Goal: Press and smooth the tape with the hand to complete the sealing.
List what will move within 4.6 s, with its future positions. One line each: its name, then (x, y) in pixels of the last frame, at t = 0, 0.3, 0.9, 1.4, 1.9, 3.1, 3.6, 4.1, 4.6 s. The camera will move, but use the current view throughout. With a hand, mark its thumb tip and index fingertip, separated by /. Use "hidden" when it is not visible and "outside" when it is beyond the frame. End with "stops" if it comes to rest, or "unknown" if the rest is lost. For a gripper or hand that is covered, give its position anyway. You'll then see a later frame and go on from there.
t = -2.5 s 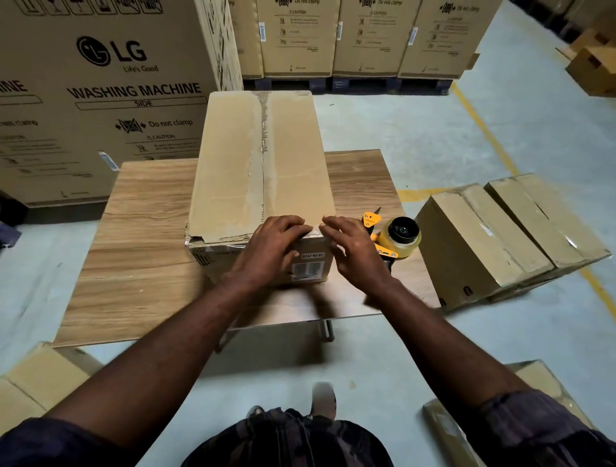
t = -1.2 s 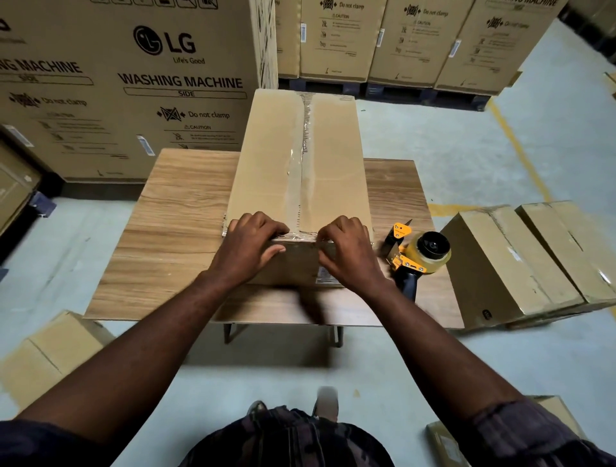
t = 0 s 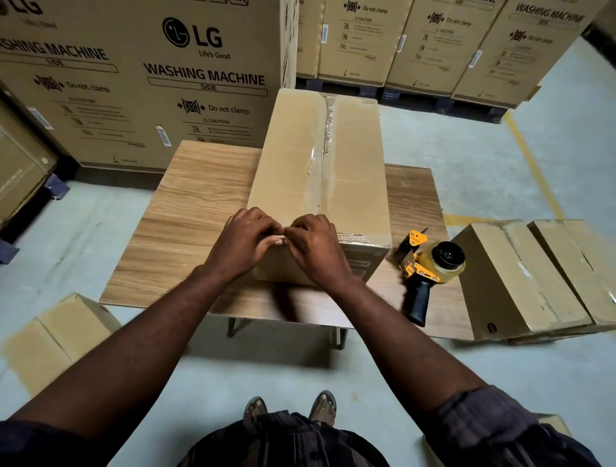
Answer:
taped brown cardboard box: (322, 183) (322, 183) (322, 183) (322, 183) (322, 183) (322, 183) (322, 183) (318, 183) (295, 187)
left hand: (280, 241)/(280, 232) (275, 244)/(278, 231) (254, 242)/(242, 223) (283, 270)/(243, 246) (257, 253)/(238, 236) (286, 257)/(280, 222) (298, 254)/(294, 225) (292, 232)/(275, 209) (290, 232)/(295, 209)
right hand: (290, 239)/(288, 232) (287, 243)/(286, 235) (273, 238)/(281, 236) (277, 239)/(282, 232) (279, 241)/(282, 233) (375, 268)/(390, 240) (375, 259)/(395, 237) (335, 237)/(359, 215) (289, 258)/(321, 217)

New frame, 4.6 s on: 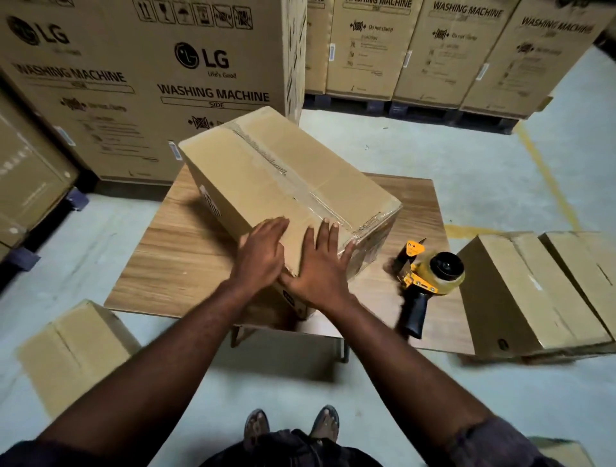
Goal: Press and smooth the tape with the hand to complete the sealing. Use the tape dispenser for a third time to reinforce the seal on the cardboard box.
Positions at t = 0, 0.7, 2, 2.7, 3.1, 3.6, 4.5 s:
taped brown cardboard box: (289, 197) (279, 205) (305, 188) (326, 188) (322, 189) (315, 196) (314, 198)
left hand: (280, 240)/(287, 218) (307, 245)/(300, 216) (235, 226)/(241, 208) (303, 233)/(299, 207) (297, 237)/(279, 211) (301, 251)/(281, 227) (405, 312)/(409, 311)
right hand: (278, 266)/(312, 226) (321, 268)/(342, 230) (233, 246)/(259, 210) (357, 255)/(352, 216) (331, 249)/(353, 215) (353, 244)/(355, 227) (409, 294)/(413, 301)

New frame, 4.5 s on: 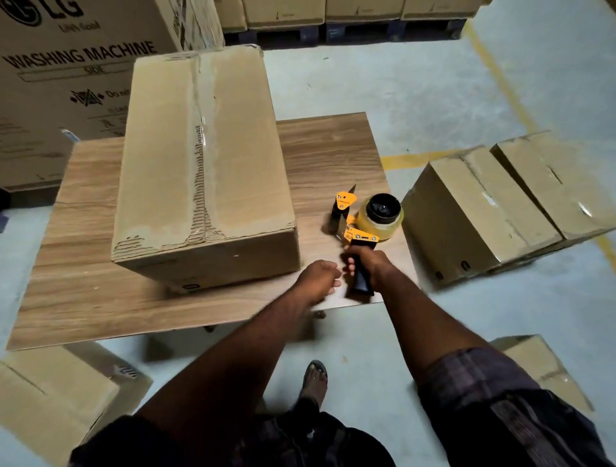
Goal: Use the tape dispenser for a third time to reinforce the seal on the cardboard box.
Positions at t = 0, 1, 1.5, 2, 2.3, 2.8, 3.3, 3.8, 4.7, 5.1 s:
orange and black tape dispenser: (366, 226) (270, 156) (120, 211) (149, 216) (146, 226) (142, 227) (228, 209) (308, 198) (338, 205) (358, 206)
left hand: (339, 275)/(342, 274) (213, 187)/(227, 188) (100, 232)/(107, 230) (100, 252)/(90, 246) (128, 259)/(141, 267) (116, 245)/(111, 238) (170, 262)/(176, 236) (180, 267)/(176, 234) (276, 251)/(270, 211) (277, 252)/(277, 214)
right hand: (345, 253)/(348, 260) (287, 188)/(285, 180) (186, 218)/(195, 220) (201, 227)/(215, 215) (201, 234)/(213, 223) (213, 236)/(219, 234) (264, 230)/(282, 227) (332, 226)/(327, 223) (362, 228)/(372, 226) (378, 228)/(388, 229)

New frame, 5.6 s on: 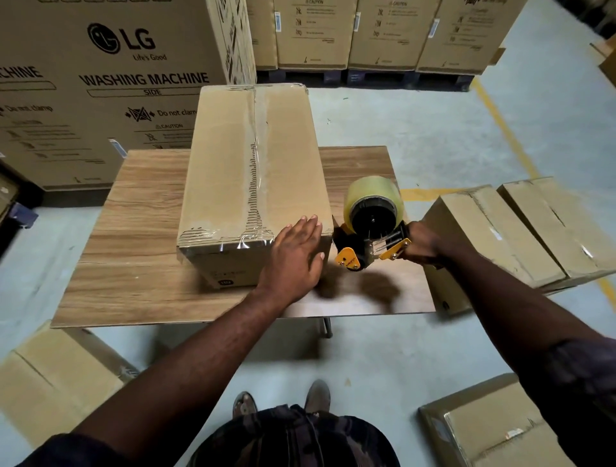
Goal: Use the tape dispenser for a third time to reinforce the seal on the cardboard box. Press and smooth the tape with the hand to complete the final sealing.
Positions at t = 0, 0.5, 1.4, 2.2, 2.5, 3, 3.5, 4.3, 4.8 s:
orange and black tape dispenser: (372, 228) (384, 240) stops
left hand: (320, 254)/(318, 223) (315, 257)/(317, 226) (318, 255)/(318, 223) (314, 236)/(314, 225) (311, 243)/(308, 226) (282, 251)/(285, 233) (276, 246)/(272, 233) (241, 258)/(246, 233) (219, 248)/(215, 235)
right hand: (397, 254)/(404, 258) (371, 263)/(369, 264) (331, 233)/(332, 220) (333, 241)/(321, 216) (327, 241)/(321, 220) (318, 243)/(311, 231) (290, 241)/(296, 235) (265, 247)/(274, 235) (238, 243)/(246, 235)

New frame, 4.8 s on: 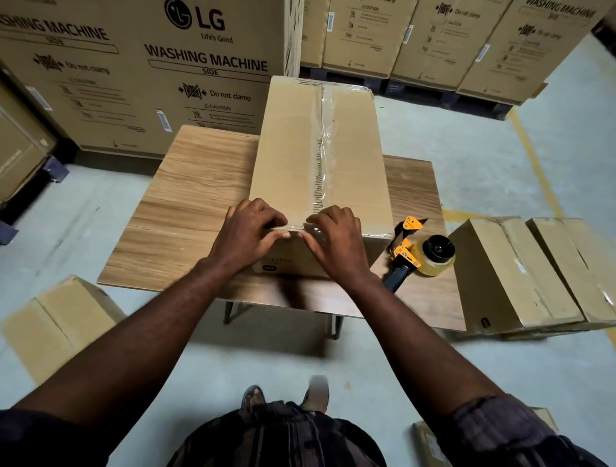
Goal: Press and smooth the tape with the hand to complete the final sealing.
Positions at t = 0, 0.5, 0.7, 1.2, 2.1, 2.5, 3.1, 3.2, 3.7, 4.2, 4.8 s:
taped brown cardboard box: (321, 175) (321, 175) (321, 175) (321, 175) (321, 175) (321, 175) (321, 175) (321, 175) (321, 175) (311, 176) (280, 177)
left hand: (286, 234)/(284, 221) (274, 230)/(271, 219) (261, 237)/(265, 219) (276, 239)/(234, 221) (251, 260)/(245, 239) (258, 254)/(266, 209) (272, 258)/(283, 216) (276, 253)/(277, 214) (290, 250)/(299, 218) (313, 234)/(310, 216) (306, 239)/(271, 199)
right hand: (305, 232)/(312, 225) (285, 232)/(287, 224) (302, 244)/(289, 223) (265, 231)/(283, 203) (279, 244)/(278, 206) (305, 251)/(311, 215) (362, 270)/(368, 227) (369, 263)/(382, 229) (368, 269)/(375, 232) (332, 249)/(358, 221) (305, 195)/(317, 173)

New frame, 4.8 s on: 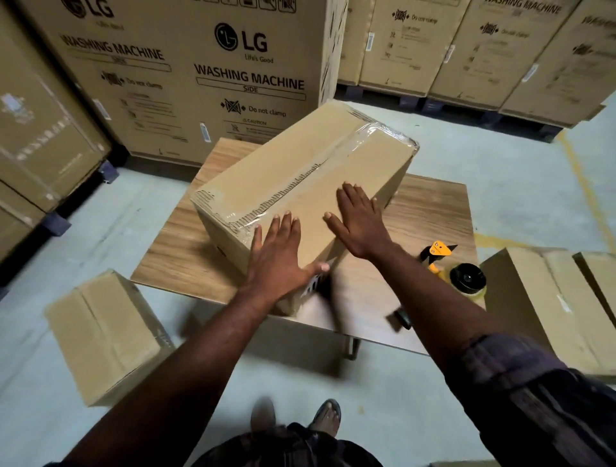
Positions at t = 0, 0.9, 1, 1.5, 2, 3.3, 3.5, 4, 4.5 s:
taped brown cardboard box: (306, 195) (308, 212) (306, 207) stops
left hand: (326, 259)/(295, 216) (274, 253)/(253, 203) (268, 231)/(250, 197) (234, 205)/(221, 177) (300, 209)/(302, 189) (420, 222)/(431, 200) (423, 211)/(433, 192) (427, 193)/(434, 192) (430, 163)/(429, 162)
right hand: (329, 214)/(343, 192) (324, 226)/(353, 207) (319, 225)/(347, 205) (222, 204)/(231, 184) (318, 203)/(317, 202) (416, 226)/(423, 205) (410, 227)/(432, 202) (436, 187)/(433, 191) (419, 192)/(424, 198)

